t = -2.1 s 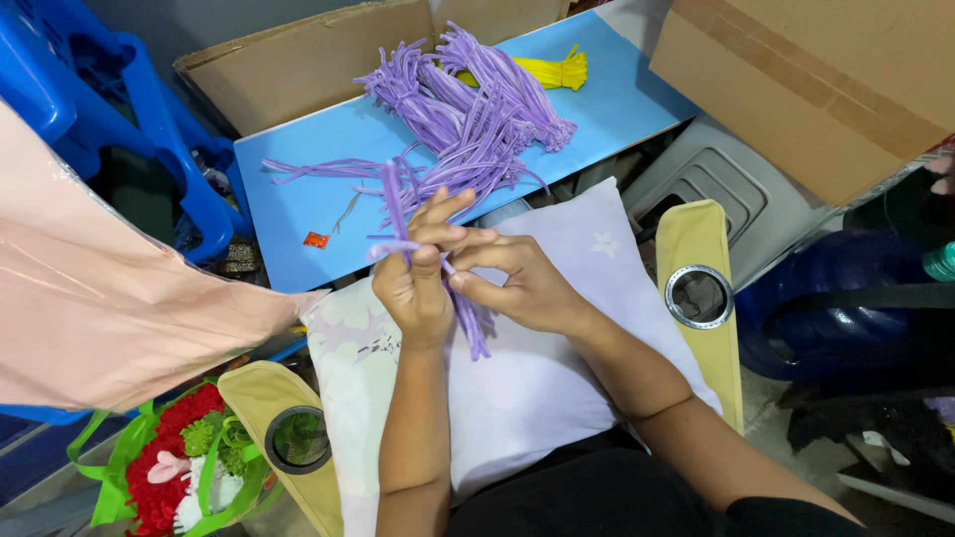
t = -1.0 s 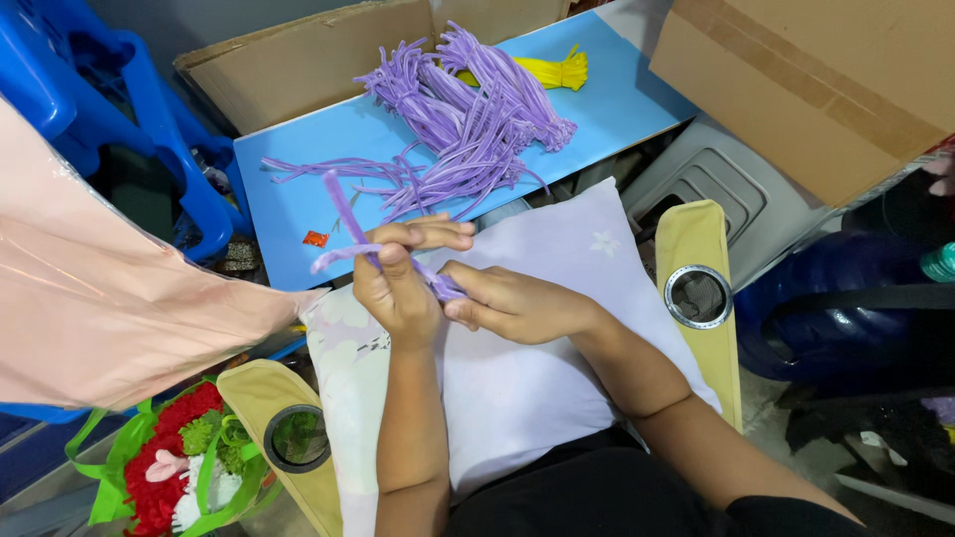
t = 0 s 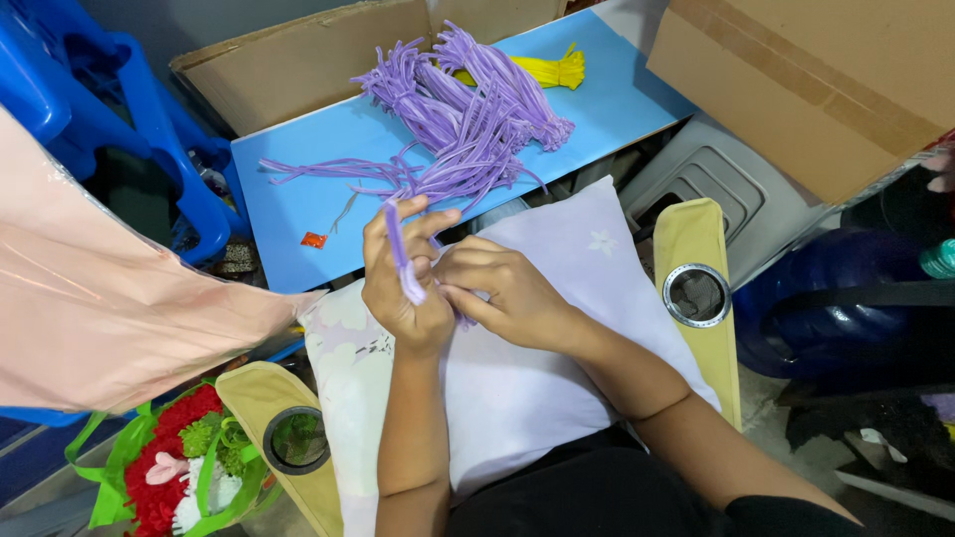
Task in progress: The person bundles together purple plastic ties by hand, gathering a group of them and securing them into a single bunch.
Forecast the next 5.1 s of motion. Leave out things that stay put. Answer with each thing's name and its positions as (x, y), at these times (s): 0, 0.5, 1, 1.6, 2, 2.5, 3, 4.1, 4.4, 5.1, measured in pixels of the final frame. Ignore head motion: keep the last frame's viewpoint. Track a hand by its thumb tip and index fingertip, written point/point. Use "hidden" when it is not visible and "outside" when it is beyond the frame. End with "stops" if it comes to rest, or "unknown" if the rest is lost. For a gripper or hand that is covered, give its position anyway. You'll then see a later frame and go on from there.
small bunch of purple pipe cleaners: (422, 274) (417, 274) (405, 270) (400, 262) (397, 260) (379, 265) (378, 264) (340, 276) (329, 280) (349, 222)
left hand: (422, 263)/(440, 258) (402, 257)/(435, 268) (376, 259)/(418, 266) (378, 245)/(417, 253) (370, 247)/(410, 255) (351, 247)/(393, 253) (347, 246)/(389, 248) (295, 264)/(334, 261) (272, 263)/(311, 259) (330, 256)/(324, 184)
right hand: (438, 288)/(438, 303) (439, 286)/(434, 280) (436, 284)/(432, 280) (441, 286)/(438, 304) (436, 288)/(444, 309) (429, 288)/(439, 311) (431, 280)/(437, 308) (434, 312)/(452, 333) (428, 315)/(452, 334) (436, 281)/(454, 310)

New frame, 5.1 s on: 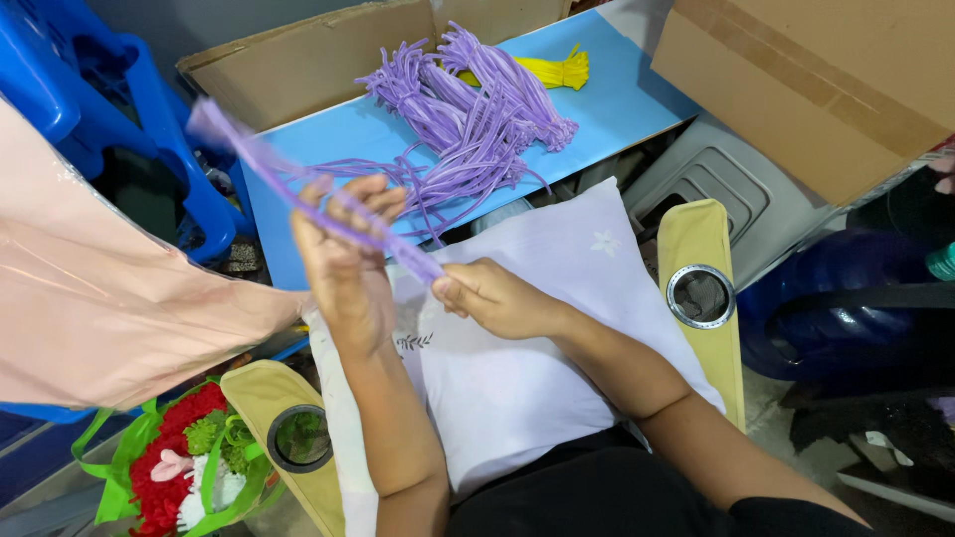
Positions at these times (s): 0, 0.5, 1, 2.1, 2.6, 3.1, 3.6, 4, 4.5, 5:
small bunch of purple pipe cleaners: (352, 221) (411, 203) (430, 217) (491, 232) (475, 243) (499, 275) (490, 244) (434, 220) (449, 225) (442, 212)
left hand: (334, 254)/(328, 183) (431, 221)/(460, 232) (436, 238)/(442, 270) (491, 249)/(488, 281) (478, 267)/(491, 282) (492, 284)/(487, 312) (476, 250)/(485, 252) (426, 226)/(437, 231) (443, 233)/(449, 245) (432, 217)/(442, 221)
right hand: (438, 280)/(456, 308) (447, 268)/(459, 300) (456, 271)/(459, 254) (495, 221)/(505, 231) (493, 236)/(469, 248) (503, 267)/(503, 273) (497, 250)/(504, 253) (438, 216)/(442, 214) (448, 229)/(466, 236) (453, 209)/(447, 231)

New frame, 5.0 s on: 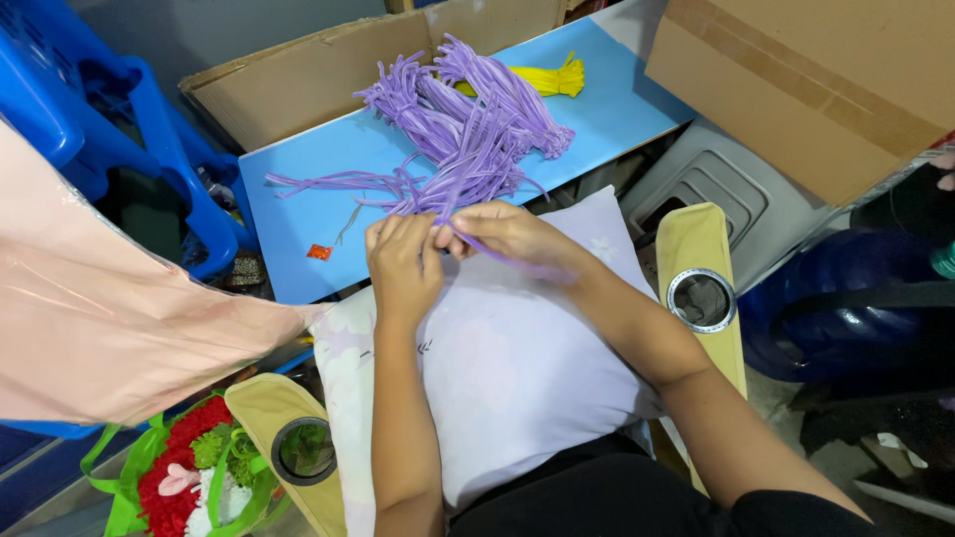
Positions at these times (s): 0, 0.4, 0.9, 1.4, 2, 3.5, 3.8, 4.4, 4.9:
small bunch of purple pipe cleaners: (442, 224) (444, 236) (451, 239) (457, 227) (451, 226) (469, 227) (466, 227) (471, 229) (452, 209)
left hand: (432, 229)/(442, 233) (444, 238)/(459, 258) (451, 245)/(453, 263) (456, 233)/(454, 240) (446, 232)/(452, 242) (463, 249)/(459, 282) (459, 249)/(457, 281) (465, 259)/(468, 282) (452, 237)/(460, 264)
right hand: (452, 221)/(447, 243) (452, 232)/(448, 229) (458, 235)/(467, 236) (464, 224)/(472, 225) (457, 221)/(456, 221) (486, 202)/(486, 207) (482, 203)/(483, 205) (481, 203)/(483, 206) (481, 188)/(475, 188)

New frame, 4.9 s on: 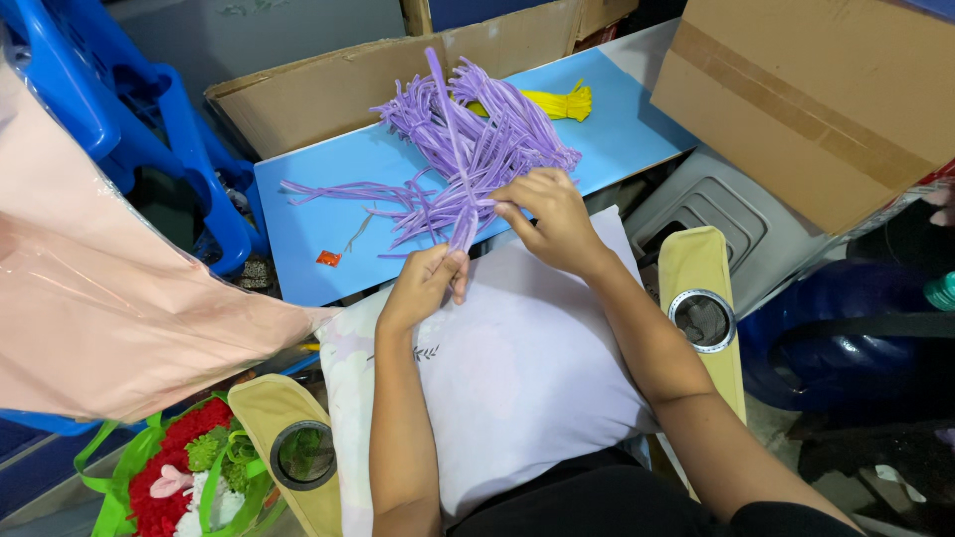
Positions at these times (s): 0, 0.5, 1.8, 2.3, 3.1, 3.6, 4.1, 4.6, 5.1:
small bunch of purple pipe cleaners: (466, 224) (441, 212) (434, 210) (441, 214) (440, 221) (436, 269) (449, 284) stops
left hand: (464, 251)/(470, 277) (453, 232)/(467, 258) (452, 227)/(476, 216) (467, 236)/(490, 249) (474, 245)/(462, 191) (414, 239)/(441, 198) (434, 250)/(481, 221) (435, 247)/(486, 224) (428, 250)/(479, 223)
right hand: (495, 205)/(489, 205) (471, 230)/(474, 247) (461, 232)/(472, 261) (465, 237)/(455, 254) (468, 243)/(467, 265) (461, 276)/(473, 293) (463, 286)/(467, 303) (449, 296)/(454, 317) (444, 307)/(462, 325)

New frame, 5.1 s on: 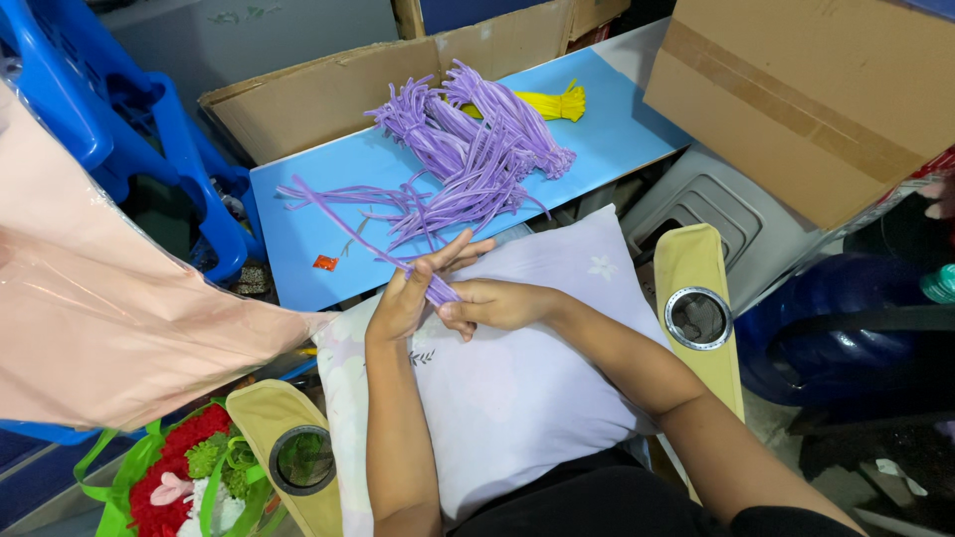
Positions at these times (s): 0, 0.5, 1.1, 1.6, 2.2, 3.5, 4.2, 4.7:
small bunch of purple pipe cleaners: (437, 288) (427, 268) (420, 267) (431, 267) (445, 239) (490, 197) (439, 266) (428, 279)
left hand: (423, 254)/(473, 225) (458, 273)/(490, 237) (445, 267)/(487, 246) (401, 247)/(426, 233) (376, 239)/(384, 237) (483, 271)/(483, 212) (482, 264)/(482, 207) (460, 256)/(478, 208)
right hand: (440, 310)/(459, 327) (443, 300)/(470, 320) (442, 298)/(454, 324) (453, 285)/(477, 311) (461, 259)/(481, 290) (491, 217)/(483, 245) (466, 296)/(487, 318) (454, 294)/(476, 294)

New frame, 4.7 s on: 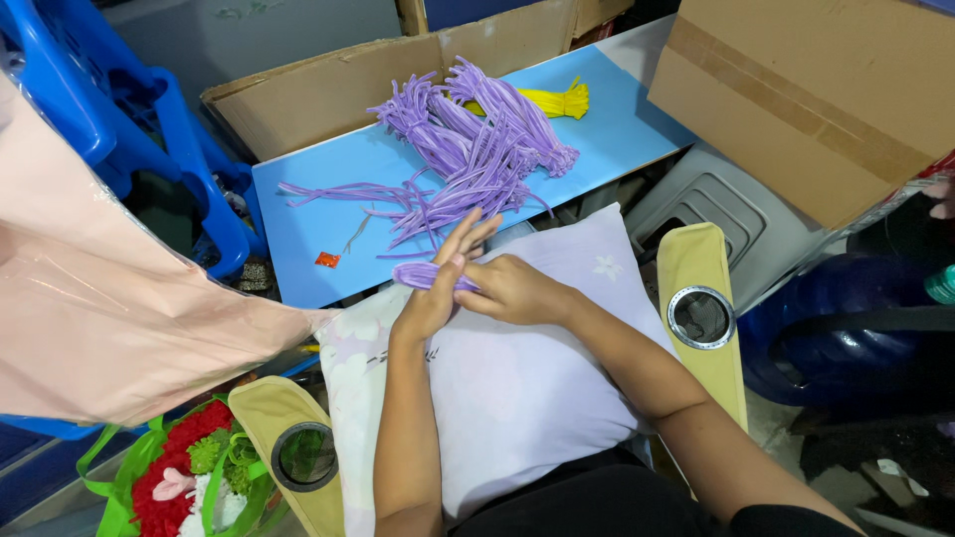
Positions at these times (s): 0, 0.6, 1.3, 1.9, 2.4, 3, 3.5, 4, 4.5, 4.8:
small bunch of purple pipe cleaners: (430, 277) (412, 272) (413, 263) (415, 264) (414, 263) (444, 276) (482, 314) (469, 293) (482, 291) (486, 294)
left hand: (462, 255)/(481, 206) (446, 247)/(460, 194) (427, 232)/(446, 193) (429, 231)/(450, 202) (428, 232)/(449, 205) (415, 250)/(460, 260) (489, 321)/(476, 332) (464, 298)/(472, 324) (476, 297)/(482, 327) (476, 301)/(470, 331)
right hand: (456, 293)/(478, 293) (451, 272)/(455, 276) (455, 260)/(461, 266) (450, 264)/(461, 266) (450, 264)/(457, 262) (477, 255)/(485, 256) (507, 302)/(511, 302) (562, 266)/(543, 233) (514, 274)/(509, 269) (503, 269)/(515, 275)

